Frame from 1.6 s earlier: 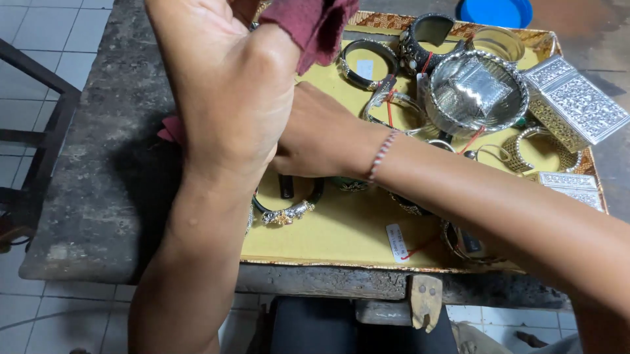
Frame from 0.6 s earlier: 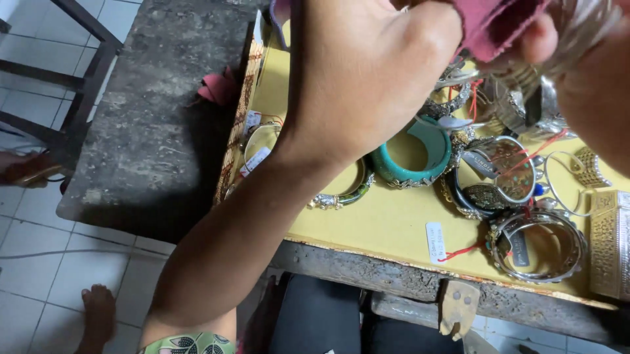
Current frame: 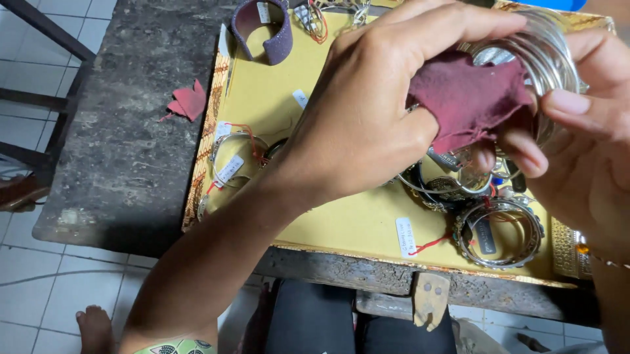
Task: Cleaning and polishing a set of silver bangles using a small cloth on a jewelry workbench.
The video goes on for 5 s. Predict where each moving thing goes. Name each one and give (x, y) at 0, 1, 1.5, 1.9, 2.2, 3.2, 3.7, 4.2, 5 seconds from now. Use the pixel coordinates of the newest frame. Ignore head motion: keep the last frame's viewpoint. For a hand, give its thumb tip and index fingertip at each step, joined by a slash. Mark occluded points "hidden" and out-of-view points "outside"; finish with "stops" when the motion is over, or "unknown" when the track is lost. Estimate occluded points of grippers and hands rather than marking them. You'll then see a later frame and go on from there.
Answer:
maroon polishing cloth: (471, 98) (459, 90) (457, 89) (455, 159) (469, 157) (459, 97) (467, 102) (466, 97) (463, 104)
bunch of thin interlinked silver bangles: (527, 64) (516, 72) (531, 83) (556, 78) (508, 102) (500, 99) (517, 103) (537, 74) (496, 103)
left hand: (445, 98)/(515, 27) (490, 77)/(504, 62) (422, 99)/(473, 55) (443, 153)/(493, 33) (495, 159)/(482, 21) (452, 77)/(476, 50) (454, 82)/(483, 61) (455, 80)/(472, 57) (468, 78)/(478, 64)
right hand: (549, 102)/(539, 69) (460, 159)/(536, 63) (515, 94)/(605, 25) (604, 109)/outside (537, 151)/(582, 78) (507, 125)/(542, 40) (470, 141)/(603, 26) (527, 74)/(535, 54) (569, 54)/(515, 89)

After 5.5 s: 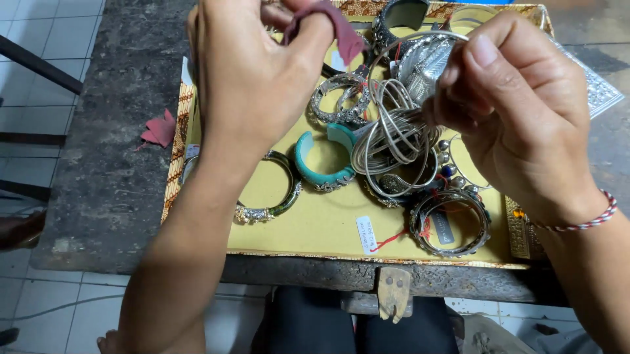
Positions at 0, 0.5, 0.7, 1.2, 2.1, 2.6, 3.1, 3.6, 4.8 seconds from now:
maroon polishing cloth: (330, 28) (359, 38) (355, 79) (354, 91) (434, 64) (428, 122) (428, 118) (403, 46) (416, 78)
bunch of thin interlinked silver bangles: (396, 123) (408, 127) (408, 137) (405, 131) (418, 135) (412, 153) (419, 148) (425, 78) (417, 123)
left hand: (312, 17)/(298, 25) (353, 11)/(357, 12) (343, 64)/(317, 79) (379, 47)/(324, 74) (377, 79)/(447, 53) (444, 92)/(438, 96) (437, 94)/(440, 94) (398, 20)/(399, 27) (410, 60)/(414, 61)
right hand: (477, 48)/(470, 76) (484, 38)/(468, 82) (475, 65)/(469, 103) (459, 78)/(455, 111) (498, 38)/(486, 76) (453, 86)/(462, 125) (490, 78)/(495, 123) (517, 27)/(491, 56) (517, 33)/(495, 73)

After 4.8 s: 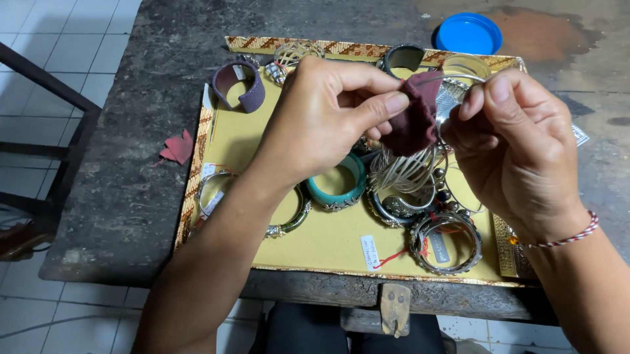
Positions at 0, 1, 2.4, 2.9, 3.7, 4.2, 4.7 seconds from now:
maroon polishing cloth: (413, 116) (399, 104) (411, 111) (440, 92) (432, 103) (403, 92) (407, 70)
bunch of thin interlinked silver bangles: (413, 152) (411, 138) (396, 148) (396, 156) (394, 151) (405, 134) (410, 125)
left hand: (408, 101)/(412, 102) (394, 79)/(391, 77) (402, 85)/(409, 74) (410, 91)/(422, 101) (409, 84)/(416, 89) (394, 67)/(405, 56) (387, 44)/(390, 35)
right hand: (494, 86)/(478, 115) (488, 86)/(458, 109) (468, 112)/(435, 128) (453, 125)/(421, 143) (446, 127)/(419, 133) (470, 111)/(437, 124) (488, 103)/(457, 99)

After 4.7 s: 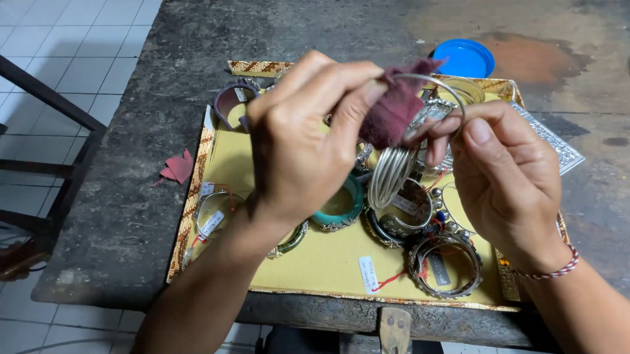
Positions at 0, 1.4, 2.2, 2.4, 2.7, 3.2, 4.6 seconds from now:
maroon polishing cloth: (396, 103) (408, 118) (398, 96) (400, 108) (443, 117) (404, 120) (409, 113)
bunch of thin interlinked silver bangles: (402, 152) (403, 152) (390, 152) (400, 154) (414, 178) (393, 161) (399, 152)
left hand: (377, 80)/(379, 72) (384, 101)/(389, 92) (371, 76)/(376, 75) (374, 87)/(384, 79) (425, 113)/(418, 105) (382, 105)/(390, 94) (384, 92)/(391, 84)
right hand: (477, 131)/(447, 127) (464, 137)/(441, 141) (451, 140)/(426, 140) (454, 137)/(429, 140) (440, 144)/(443, 168) (448, 139)/(423, 144) (452, 146)/(426, 149)

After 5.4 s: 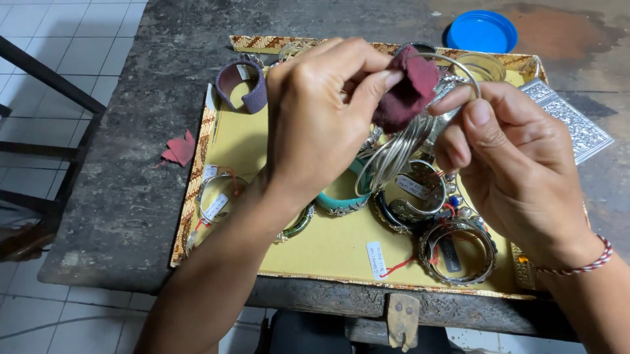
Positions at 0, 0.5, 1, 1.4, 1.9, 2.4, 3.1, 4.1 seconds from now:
maroon polishing cloth: (408, 88) (425, 80) (428, 73) (405, 62) (429, 80) (404, 64) (409, 74) (404, 61)
bunch of thin interlinked silver bangles: (406, 138) (406, 143) (410, 156) (400, 132) (402, 187) (400, 131) (397, 135) (392, 120)
left hand: (396, 70)/(388, 84) (414, 60)/(397, 93) (445, 79)/(404, 111) (391, 43)/(390, 50) (430, 90)/(416, 117) (381, 37)/(383, 58) (359, 53)/(383, 73) (375, 37)/(375, 47)
right hand: (473, 111)/(438, 106) (462, 120)/(439, 109) (454, 122)/(431, 115) (471, 109)/(439, 95) (448, 130)/(429, 134) (464, 127)/(441, 123) (461, 121)/(429, 115) (452, 124)/(428, 108)

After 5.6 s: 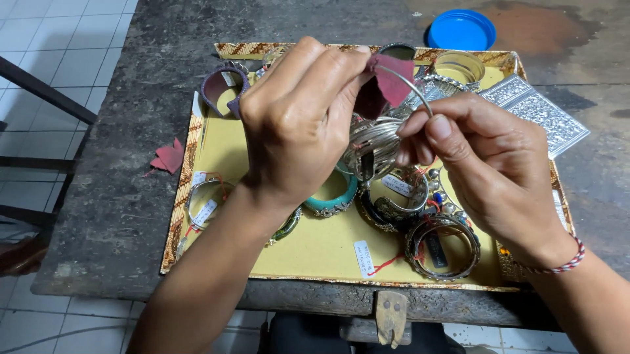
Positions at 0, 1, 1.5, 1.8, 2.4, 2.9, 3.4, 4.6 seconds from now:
maroon polishing cloth: (387, 84) (376, 70) (367, 61) (386, 74) (371, 71) (380, 68) (374, 84) hidden
bunch of thin interlinked silver bangles: (379, 136) (370, 125) (398, 128) (383, 133) (366, 130) (391, 170) (371, 148) (386, 165)
left hand: (363, 54)/(366, 59) (348, 44)/(349, 54) (405, 84)/(395, 67) (367, 50)/(373, 52) (340, 46)/(339, 67) (408, 80)/(402, 86) (353, 53)/(355, 58) (368, 67)/(373, 109)
right hand: (433, 128)/(407, 127) (425, 126)/(409, 120) (420, 130)/(397, 120) (440, 110)/(405, 88) (422, 132)/(405, 133) (415, 136)/(403, 140) (437, 133)/(414, 137) (445, 121)/(432, 131)

